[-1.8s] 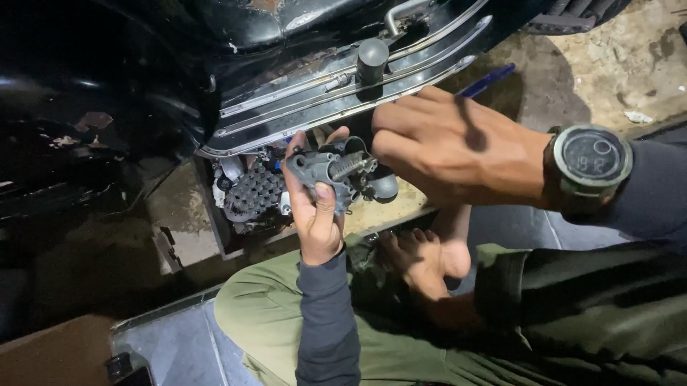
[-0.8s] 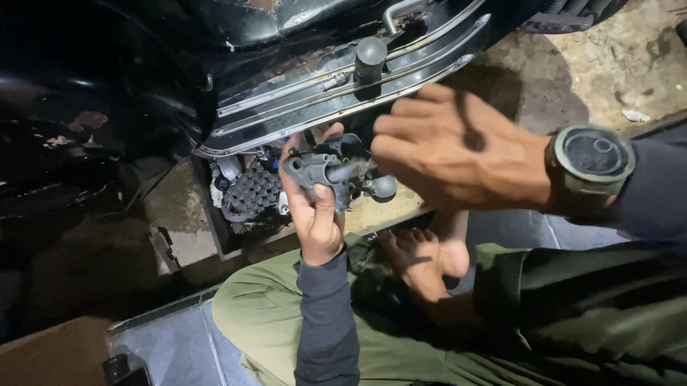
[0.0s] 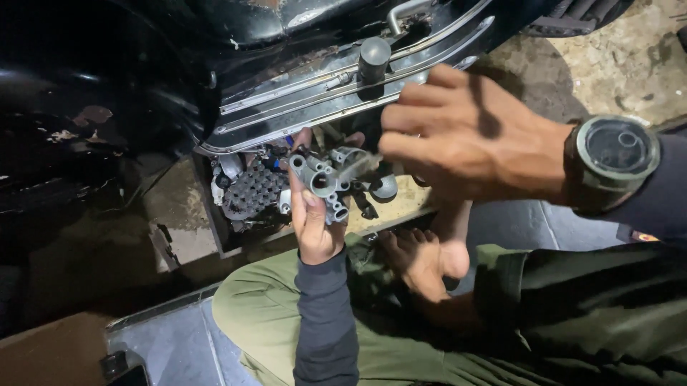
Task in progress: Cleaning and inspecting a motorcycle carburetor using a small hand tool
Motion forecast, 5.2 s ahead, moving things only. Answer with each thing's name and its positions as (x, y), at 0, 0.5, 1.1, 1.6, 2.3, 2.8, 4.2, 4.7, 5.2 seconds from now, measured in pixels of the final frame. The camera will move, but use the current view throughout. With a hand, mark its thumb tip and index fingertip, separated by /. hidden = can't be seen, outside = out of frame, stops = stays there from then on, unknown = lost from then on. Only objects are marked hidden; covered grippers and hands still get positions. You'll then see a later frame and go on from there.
grey metal carburetor: (330, 180) (334, 182) (335, 187) (336, 187) (339, 188) (347, 186) (355, 184) stops
small blue-handled wire brush: (401, 134) (406, 132) (402, 136) (403, 146) (407, 150) (405, 154) (407, 139) (413, 127) (406, 140)
left hand: (313, 189)/(309, 128) (312, 191)/(309, 134) (313, 196)/(314, 137) (315, 194)/(317, 138) (317, 192)/(321, 138) (334, 185)/(336, 134) (340, 182)/(352, 139) stops
right hand: (431, 176)/(401, 145) (411, 177)/(397, 165) (388, 164)/(402, 163) (396, 169)/(394, 170) (397, 178)/(399, 164) (401, 198)/(392, 189) (401, 183)/(399, 183) (411, 167)/(407, 162) (403, 179)/(398, 183)

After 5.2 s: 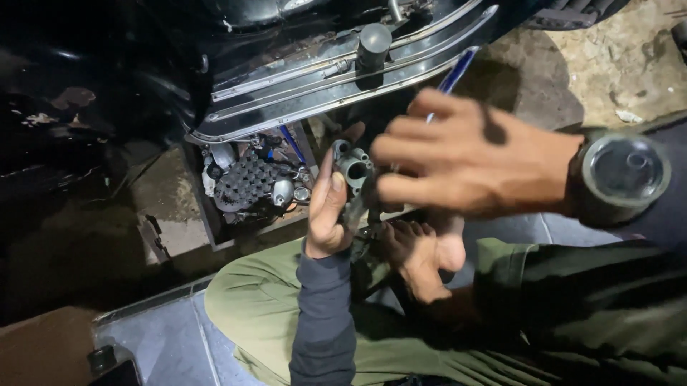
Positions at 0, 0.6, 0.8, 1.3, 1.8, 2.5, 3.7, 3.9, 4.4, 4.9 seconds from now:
grey metal carburetor: (356, 180) (362, 180) (366, 182) (362, 178) (370, 180) (373, 183) (367, 176) (371, 179) (368, 176) (379, 176)
small blue-handled wire brush: (413, 136) (420, 144) (422, 134) (419, 138) (427, 124) (429, 132) (416, 145) (421, 135) (416, 144) (429, 131)
left hand: (342, 177)/(353, 130) (350, 178)/(361, 132) (349, 176)/(360, 130) (347, 176)/(358, 130) (352, 177)/(364, 130) (355, 179)/(366, 134) (348, 173)/(370, 147) (365, 198)/(353, 168) (355, 177)/(378, 177) (368, 192)/(363, 160)
right hand: (407, 176)/(404, 181) (410, 185)/(407, 185) (411, 181)/(408, 180) (407, 193)/(407, 188) (434, 170)/(416, 154) (437, 166)/(422, 163) (417, 180)/(402, 182) (418, 166)/(415, 160) (415, 193)/(406, 178) (438, 162)/(419, 149)

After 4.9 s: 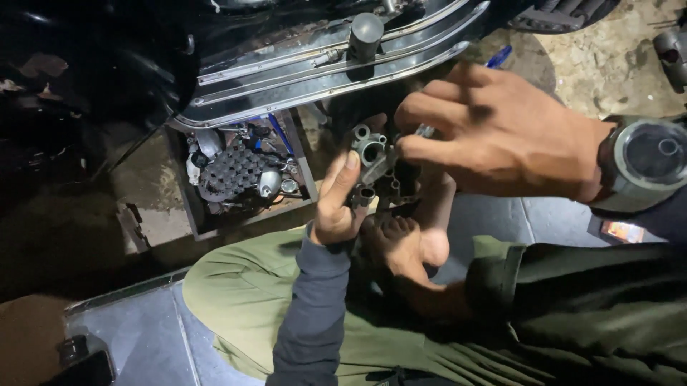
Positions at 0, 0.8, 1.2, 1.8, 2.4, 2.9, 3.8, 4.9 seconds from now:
grey metal carburetor: (379, 166) (387, 182) (384, 193) (360, 188) (344, 194) (338, 200) (332, 205) (338, 203)
small blue-handled wire brush: (433, 120) (418, 118) (417, 134) (410, 147) (399, 166) (394, 170) (387, 173) (393, 175)
left hand: (367, 182)/(363, 149) (361, 161)/(373, 133) (362, 177)/(381, 147) (335, 181)/(339, 156) (318, 193)/(325, 164) (310, 195)/(316, 163) (313, 206)/(312, 169) (333, 222)/(315, 174)
right hand: (440, 153)/(421, 139) (419, 141)/(404, 143) (413, 159)/(405, 154) (401, 155)/(400, 150) (390, 172)/(395, 175) (386, 176)/(384, 179) (381, 176)/(381, 176) (377, 188)/(372, 191)

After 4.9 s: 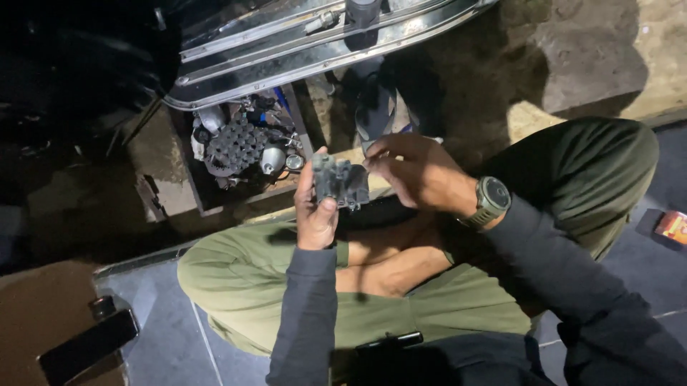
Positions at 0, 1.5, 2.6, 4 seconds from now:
left hand: (331, 202)/(318, 150) (307, 189)/(336, 160) (310, 182)/(335, 161) (317, 181)/(336, 160)
right hand: (373, 168)/(370, 171) (384, 158)/(374, 162) (374, 168)/(363, 171) (374, 180)/(364, 176)

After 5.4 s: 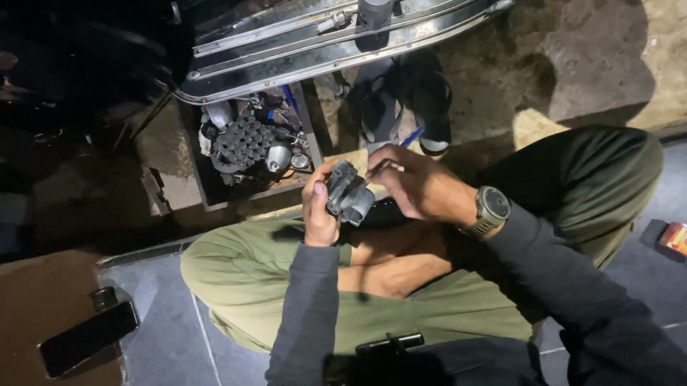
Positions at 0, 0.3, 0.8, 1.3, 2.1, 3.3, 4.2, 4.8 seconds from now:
left hand: (318, 185)/(341, 162) (307, 183)/(335, 159) (307, 185)/(334, 161) (302, 182)/(332, 161) (315, 180)/(341, 159) (311, 177)/(335, 153) (310, 180)/(334, 157) (316, 181)/(337, 160)
right hand: (377, 184)/(374, 180) (377, 177)/(373, 176) (380, 173)/(376, 173) (379, 183)/(377, 181) (384, 187)/(381, 187) (381, 172)/(382, 174) (385, 168)/(388, 168) (384, 177)/(389, 179)

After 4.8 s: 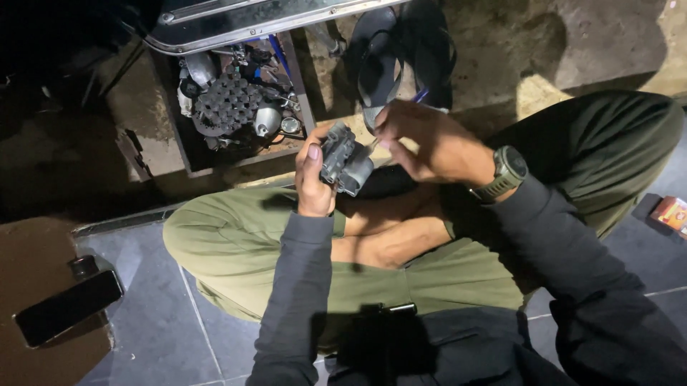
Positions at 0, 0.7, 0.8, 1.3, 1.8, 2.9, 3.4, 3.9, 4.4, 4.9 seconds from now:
right hand: (387, 144)/(391, 146) (387, 137)/(391, 140) (390, 143)/(390, 147) (387, 145)/(386, 148) (389, 145)/(386, 146) (387, 139)/(381, 145) (387, 136)/(385, 135) (390, 142)/(378, 140) (389, 134)/(381, 133) (382, 145)/(368, 144)

